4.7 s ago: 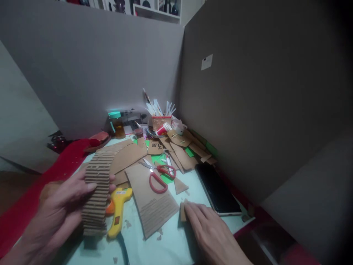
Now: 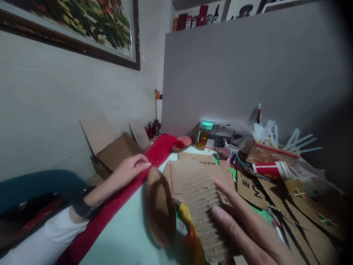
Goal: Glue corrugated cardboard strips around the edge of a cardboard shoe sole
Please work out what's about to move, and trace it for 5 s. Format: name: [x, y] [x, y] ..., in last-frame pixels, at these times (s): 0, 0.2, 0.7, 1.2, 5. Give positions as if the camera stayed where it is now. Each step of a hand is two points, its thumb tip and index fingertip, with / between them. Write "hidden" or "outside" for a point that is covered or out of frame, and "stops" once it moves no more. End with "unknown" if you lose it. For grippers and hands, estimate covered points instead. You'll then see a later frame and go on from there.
corrugated cardboard strip: hidden [166, 213] [186, 194] [197, 222] [236, 250]
left hand: [151, 161]/[150, 165] [152, 159]/[161, 155] [187, 190]/[197, 181] [213, 195]/[212, 189] [243, 223]/[252, 212]

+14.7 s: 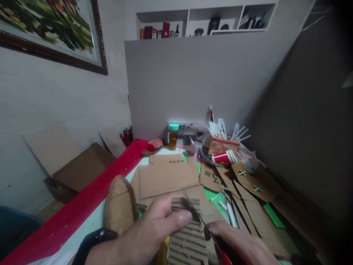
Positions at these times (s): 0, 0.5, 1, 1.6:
corrugated cardboard strip: [186, 239] [186, 244] [191, 261] [190, 180]
red-handled scissors: hidden hidden [242, 220] [261, 208]
left hand: [194, 214]/[206, 209] [199, 222]/[213, 215] [212, 250]/[229, 248] [183, 194]/[194, 216]

